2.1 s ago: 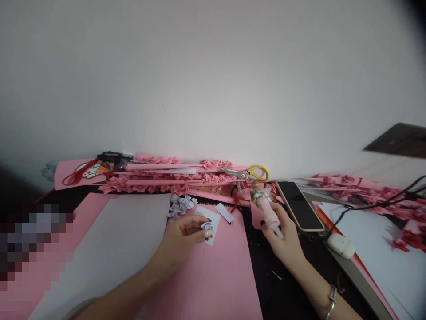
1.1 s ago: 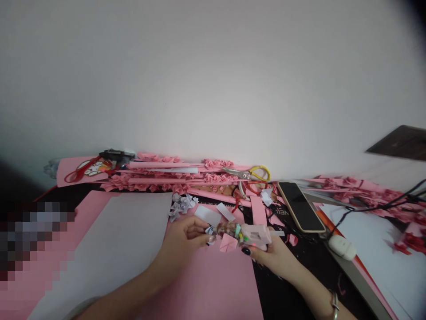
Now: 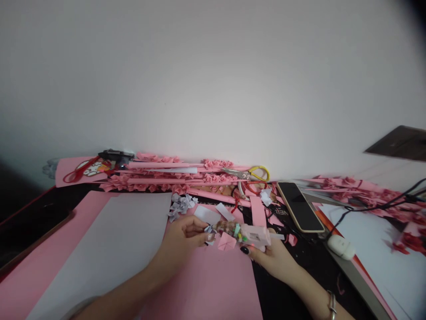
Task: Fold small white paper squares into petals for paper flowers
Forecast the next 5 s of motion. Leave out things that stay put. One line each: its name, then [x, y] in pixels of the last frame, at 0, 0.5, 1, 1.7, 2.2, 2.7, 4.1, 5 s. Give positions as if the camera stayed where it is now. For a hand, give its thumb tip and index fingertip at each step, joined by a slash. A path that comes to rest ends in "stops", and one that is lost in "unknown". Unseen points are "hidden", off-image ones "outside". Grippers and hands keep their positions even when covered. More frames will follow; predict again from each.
pink hot glue gun: [248, 235] [262, 214] [252, 211] [251, 218] stops
small white paper flower: [210, 231] [210, 232] [211, 233] [220, 248] [223, 254] [223, 256] [222, 259] [222, 260]
left hand: [215, 236]/[209, 233] [214, 235]/[208, 232] [215, 237]/[209, 233] [222, 256]/[214, 247] [224, 264]/[219, 255] [224, 265]/[222, 258] [223, 248]/[221, 272] [223, 248]/[221, 272]
right hand: [242, 245]/[241, 248] [257, 223]/[253, 214] [257, 222]/[256, 203] [237, 262]/[230, 246] [231, 266]/[229, 261] [229, 261]/[231, 262] [230, 262]/[234, 268] [229, 262]/[234, 268]

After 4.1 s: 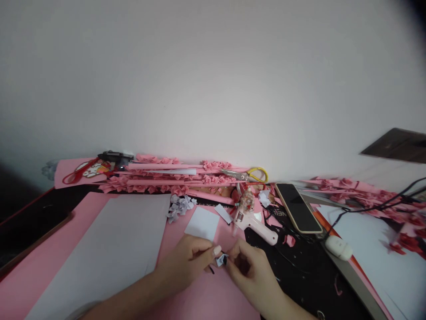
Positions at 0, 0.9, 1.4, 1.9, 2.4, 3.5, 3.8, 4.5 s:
small white paper flower: [220, 260] [220, 260] [220, 260] [220, 260] [221, 260] [221, 255] [221, 254] [219, 247]
left hand: [222, 248]/[219, 272] [222, 248]/[219, 273] [221, 248]/[220, 273] [221, 249]/[219, 272] [221, 248]/[219, 273] [223, 254]/[225, 254] [222, 252]/[225, 253] [220, 245]/[221, 244]
right hand: [228, 262]/[233, 268] [228, 262]/[232, 268] [228, 261]/[233, 269] [227, 260]/[232, 268] [227, 260]/[232, 269] [227, 256]/[226, 258] [227, 254]/[226, 256] [228, 257]/[225, 253]

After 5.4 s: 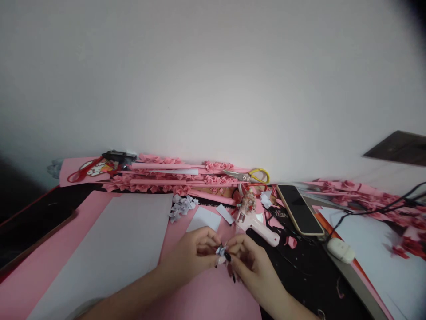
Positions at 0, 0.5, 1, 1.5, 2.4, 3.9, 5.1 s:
small white paper flower: [222, 252] [218, 243] [217, 239] [217, 237] [223, 255] [228, 251] [225, 249]
left hand: [223, 261]/[218, 249] [220, 246]/[216, 236] [218, 242]/[215, 233] [219, 242]/[214, 231] [220, 263]/[225, 248] [222, 254]/[226, 250] [222, 252]/[229, 252]
right hand: [227, 255]/[227, 251] [236, 244]/[240, 246] [238, 238]/[238, 261] [235, 240]/[245, 258] [233, 263]/[230, 259] [234, 254]/[234, 252] [236, 253]/[236, 258]

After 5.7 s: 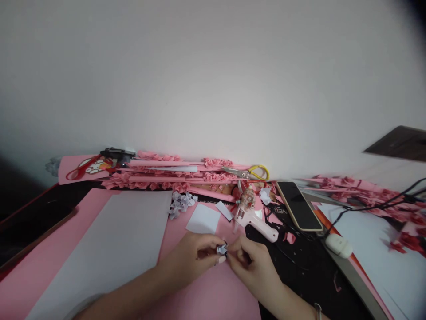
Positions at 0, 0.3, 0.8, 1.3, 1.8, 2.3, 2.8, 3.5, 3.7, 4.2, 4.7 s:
small white paper flower: [222, 250] [221, 250] [217, 240] [212, 226] [213, 229] [218, 242] [220, 245] [221, 250] [221, 252] [220, 249] [221, 260]
left hand: [223, 259]/[232, 257] [222, 257]/[228, 256] [223, 245]/[224, 240] [215, 225]/[218, 227] [215, 226]/[216, 223] [222, 243]/[220, 239] [222, 251]/[222, 239] [218, 254]/[227, 250] [217, 256]/[226, 253] [220, 255]/[221, 245] [222, 270]/[223, 246]
right hand: [231, 253]/[232, 263] [229, 253]/[225, 257] [231, 253]/[226, 245] [236, 252]/[232, 239] [235, 250]/[230, 240] [233, 252]/[228, 244] [234, 247]/[228, 245] [232, 250]/[227, 258] [232, 251]/[227, 260] [232, 252]/[227, 258] [226, 258]/[223, 261]

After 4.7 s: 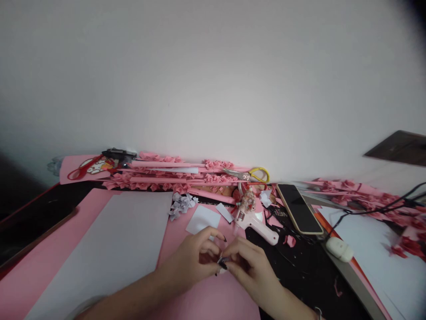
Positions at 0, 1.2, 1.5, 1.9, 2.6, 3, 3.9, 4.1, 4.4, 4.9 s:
small white paper flower: [222, 262] [225, 263] [222, 253] [217, 238] [214, 231] stops
left hand: [222, 272]/[223, 248] [226, 273]/[224, 249] [225, 258]/[221, 238] [219, 240]/[214, 228] [217, 231]/[217, 225] [210, 219]/[215, 222] [211, 221]/[217, 220] [214, 225]/[217, 220] stops
right hand: [226, 260]/[223, 263] [240, 248]/[244, 264] [240, 242]/[248, 263] [238, 243]/[244, 260] [240, 243]/[251, 262] [239, 244]/[249, 262] [241, 242]/[249, 261] [239, 242]/[242, 261] [240, 244]/[246, 262] [236, 246]/[238, 256]

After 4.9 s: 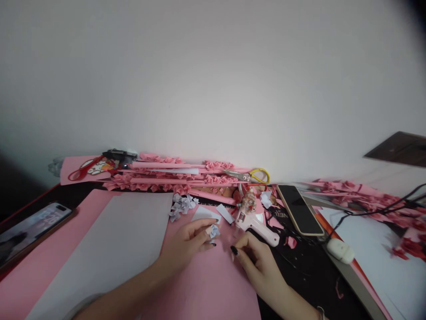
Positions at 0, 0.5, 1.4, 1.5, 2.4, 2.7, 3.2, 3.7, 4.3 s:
small white paper flower: [214, 231] [214, 231] [216, 243] [217, 244] [220, 259] [220, 259] [219, 260] [204, 224] hidden
left hand: [215, 227]/[218, 221] [213, 226]/[217, 222] [215, 252]/[219, 241] [214, 252]/[214, 245] [220, 266]/[218, 261] [220, 266]/[218, 262] [218, 267]/[218, 262] [206, 226]/[204, 225] [187, 204]/[191, 199]
right hand: [237, 247]/[238, 258] [238, 247]/[243, 262] [238, 246]/[243, 264] [237, 246]/[241, 263] [228, 260]/[227, 263] [229, 262]/[228, 267] [228, 262]/[227, 265] [233, 259]/[230, 259] [241, 250]/[244, 268]

